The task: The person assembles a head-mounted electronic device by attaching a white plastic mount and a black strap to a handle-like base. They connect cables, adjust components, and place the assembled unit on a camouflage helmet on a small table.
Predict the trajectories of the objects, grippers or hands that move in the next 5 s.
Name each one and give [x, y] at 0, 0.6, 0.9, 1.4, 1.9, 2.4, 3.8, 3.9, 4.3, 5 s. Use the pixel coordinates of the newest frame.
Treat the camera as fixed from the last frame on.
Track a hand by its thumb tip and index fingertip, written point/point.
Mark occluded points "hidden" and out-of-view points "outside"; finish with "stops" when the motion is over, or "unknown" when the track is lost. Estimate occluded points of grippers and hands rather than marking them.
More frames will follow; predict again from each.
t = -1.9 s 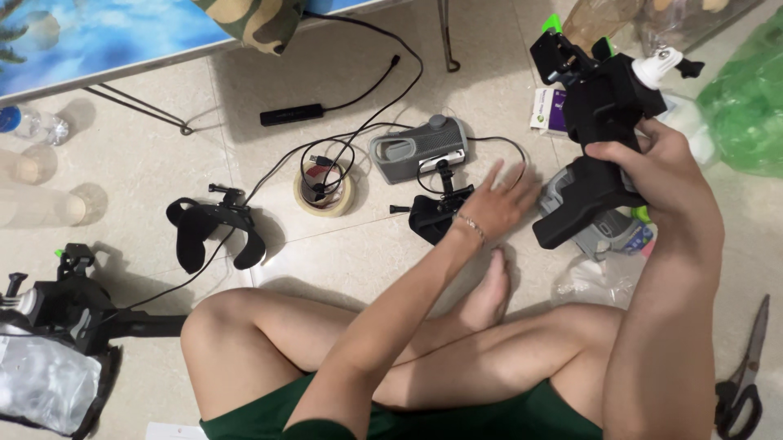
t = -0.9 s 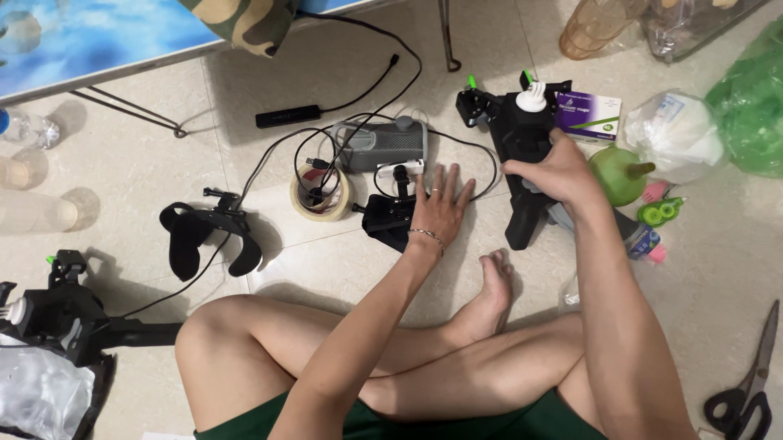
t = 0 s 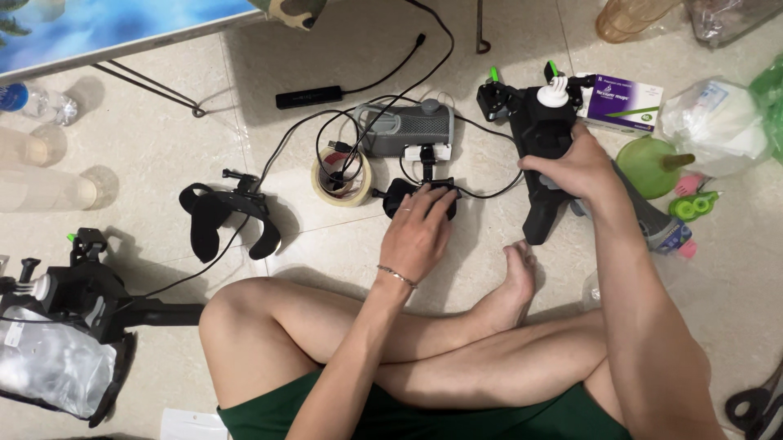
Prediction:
black gripper handle with green tips: [542, 141] [562, 145] [579, 154] [579, 145] [576, 148] [575, 147] [563, 150] [563, 150] [565, 148] [558, 150]
black thumbscrew: [584, 81] [596, 80] [606, 88] [605, 79] [600, 78] [607, 77] [596, 80] [595, 81] [598, 79] [653, 63]
black strap mount: [414, 199] [430, 204] stops
left hand: [443, 221]/[450, 189] [477, 158]/[477, 129] [591, 97]/[586, 61] [574, 87]/[575, 71] [573, 85]/[572, 74] [571, 84]/[569, 77] [563, 84]/[559, 77] [565, 85]/[561, 76] [567, 85]/[567, 74] [560, 88]/[559, 77]
right hand: [525, 165]/[561, 128] [634, 85]/[623, 91] [619, 79]/[607, 96] [618, 71]/[610, 73] [610, 71]/[597, 79] [627, 78]/[622, 67] [614, 69]/[602, 74] [608, 72]/[595, 82] [611, 72]/[600, 74] [672, 66]/[666, 61]

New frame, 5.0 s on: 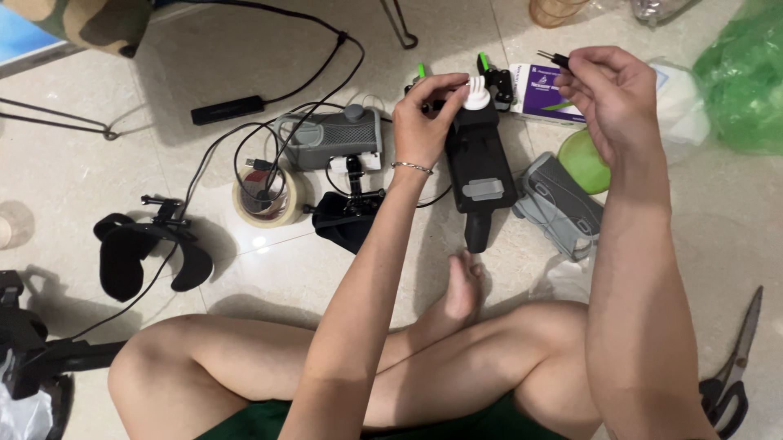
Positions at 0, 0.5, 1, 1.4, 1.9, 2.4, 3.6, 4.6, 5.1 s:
black gripper handle with green tips: [476, 156] [477, 155] [486, 180] stops
black thumbscrew: [557, 59] [561, 65] [478, 190] [425, 263] [429, 262] [426, 262] [416, 276] stops
white camera module with cable: [355, 163] [355, 163] [355, 163] [355, 163] [355, 163] [355, 163] [354, 210] [330, 222] [324, 225]
black strap mount: [345, 219] [345, 219] [345, 219] [345, 219] [345, 219] [345, 219] [357, 273] stops
left hand: [465, 91]/[464, 80] [466, 93]/[463, 78] [390, 217]/[389, 207] [395, 294]/[396, 283] [395, 292]/[396, 286] [382, 299]/[380, 289] [351, 242]/[341, 232] stops
right hand: [578, 60]/[573, 54] [582, 67]/[580, 65] [498, 208]/[505, 194] [427, 281]/[427, 268] [425, 283]/[418, 270] [423, 287]/[420, 261] [375, 202]/[395, 199] [341, 221]/[342, 207] [339, 231]/[334, 209]

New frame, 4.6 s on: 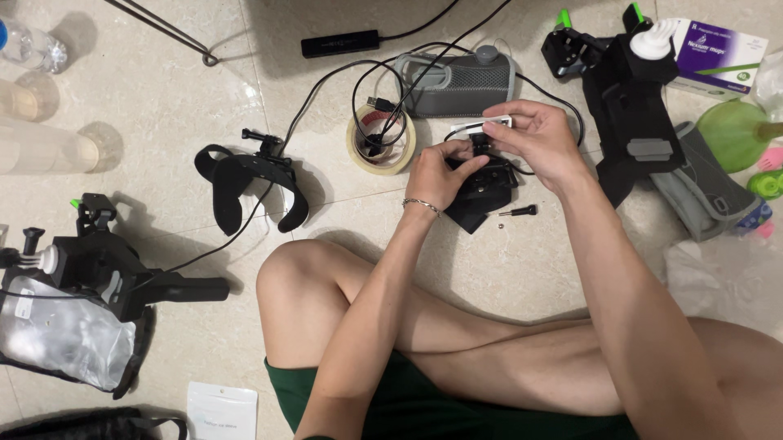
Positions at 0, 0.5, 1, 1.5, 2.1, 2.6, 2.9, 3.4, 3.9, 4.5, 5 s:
black thumbscrew: [521, 211] [521, 211] [521, 211] [521, 211] [521, 211] [521, 211] [521, 211] [521, 211] [548, 195] [780, 50] outside
white camera module with cable: [481, 125] [480, 125] [479, 119] [475, 119] [490, 90] [533, 77] [575, 73] [603, 36] outside outside outside
left hand: [485, 161]/[468, 146] [485, 159]/[467, 144] [485, 159]/[470, 144] [481, 158]/[466, 144] [483, 161]/[469, 144] [505, 143]/[461, 69] [570, 97]/[572, 51] [592, 64]/[594, 18] [630, 32]/outside outside outside
right hand: [489, 127]/[487, 114] [488, 136]/[486, 111] [487, 124]/[485, 103] [483, 123]/[481, 103] [499, 94]/[497, 73] [539, 83]/[541, 54] [578, 81]/[587, 42] [592, 169]/[592, 158] [573, 202]/[563, 188] outside outside

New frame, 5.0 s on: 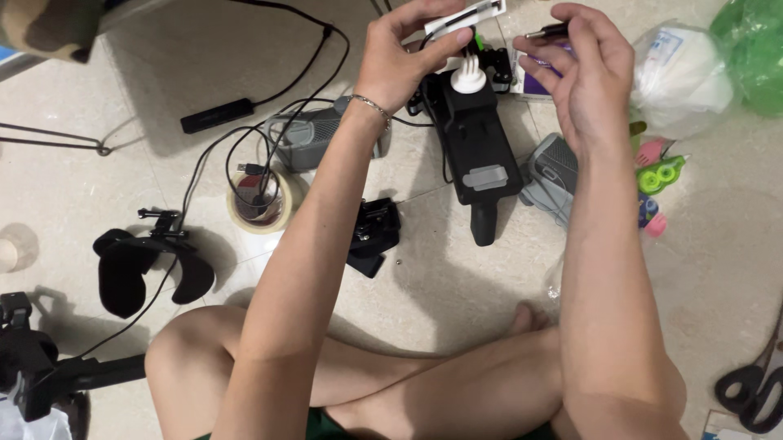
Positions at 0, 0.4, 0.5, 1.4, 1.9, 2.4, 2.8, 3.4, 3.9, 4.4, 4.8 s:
black thumbscrew: [551, 31] [504, 40] [504, 42] [497, 55] [492, 59] [486, 64] [483, 65] [486, 71] [493, 72] [489, 67] [487, 68]
white camera module with cable: [465, 17] [457, 19] [457, 18] [465, 36] [464, 42] [463, 42] [460, 42] [461, 51] stops
left hand: [465, 38]/[458, 10] [460, 33]/[455, 13] [459, 35]/[454, 13] [464, 75]/[469, 30] [462, 80]/[468, 33] [467, 69]/[469, 29] [466, 79]/[460, 30] [463, 87]/[454, 40] [471, 57]/[467, 31] [472, 64]/[470, 30] [472, 52]/[469, 36]
right hand: [582, 14]/[555, 14] [531, 30]/[518, 18] [530, 32]/[516, 20] [525, 49]/[516, 33] [519, 54]/[513, 42] [512, 59]/[504, 45] [510, 59]/[503, 51] [508, 64]/[507, 62] [516, 63]/[516, 60] stops

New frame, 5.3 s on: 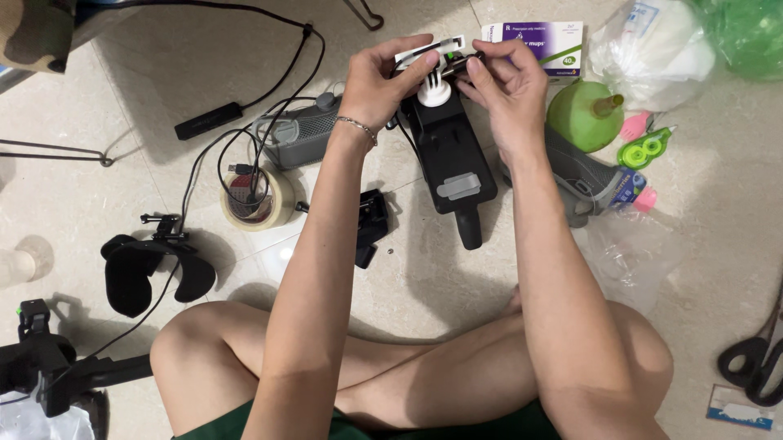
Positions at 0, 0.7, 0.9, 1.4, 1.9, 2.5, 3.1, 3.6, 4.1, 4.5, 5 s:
black gripper handle with green tips: [448, 149] [448, 149] [442, 161] [440, 154] [422, 151] [422, 145] [425, 189] [420, 197] [427, 209] [426, 208] [426, 222]
white camera module with cable: [431, 50] [440, 61] [427, 70] [445, 63] [447, 67] [426, 68] [453, 91] [435, 97] [445, 122] [447, 124] [454, 141]
left hand: [432, 59]/[428, 42] [455, 171]/[400, 153] [475, 196]/[415, 171] [459, 209]/[413, 165] [409, 205]/[390, 144] [426, 104]/[406, 89] [434, 121]/[434, 115] [421, 130]/[431, 131] [433, 152]/[443, 150] [433, 154]/[443, 154] [437, 167]/[447, 166]
right hand: [473, 61]/[477, 49] [513, 92]/[494, 110] [466, 151]/[477, 174] [457, 167]/[463, 178] [422, 181]/[421, 189] [451, 111]/[462, 59] [433, 104]/[436, 75] [420, 118]/[422, 90] [449, 157]/[421, 121] [447, 158]/[421, 123] [465, 167]/[422, 141]

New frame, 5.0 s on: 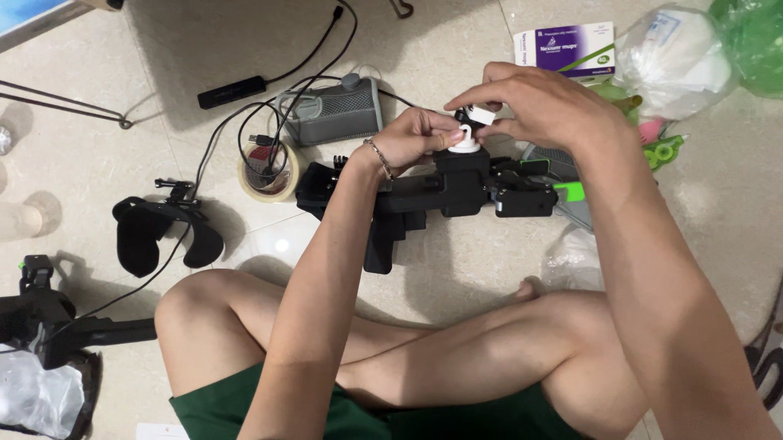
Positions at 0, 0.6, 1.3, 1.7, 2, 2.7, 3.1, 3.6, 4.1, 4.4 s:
black gripper handle with green tips: [448, 192] [447, 193] [449, 196] [433, 180] [425, 172] [446, 155] [457, 155] [465, 156] stops
black thumbscrew: hidden hidden hidden [596, 88] [566, 87] [497, 100] [476, 95] [478, 89] stops
white camera module with cable: [481, 115] [481, 118] [480, 116] [454, 95] [423, 80] [416, 72] [436, 69] [451, 66] [457, 70] [461, 65]
left hand: [462, 139]/[470, 141] [463, 142]/[469, 145] [466, 141]/[473, 139] [441, 127]/[446, 128] [427, 107]/[423, 102] [424, 100]/[405, 97] [442, 97]/[422, 93] [458, 94]/[438, 89] [463, 98]/[444, 90] [456, 96]/[449, 85]
right hand: [494, 137]/[454, 109] [501, 133]/[458, 108] [488, 139]/[459, 83] [599, 67]/[561, 46] [569, 74]/[554, 51] [517, 91]/[519, 81] [493, 95]/[501, 85] [490, 88]/[500, 79] [498, 86]/[499, 73] [503, 88]/[502, 85]

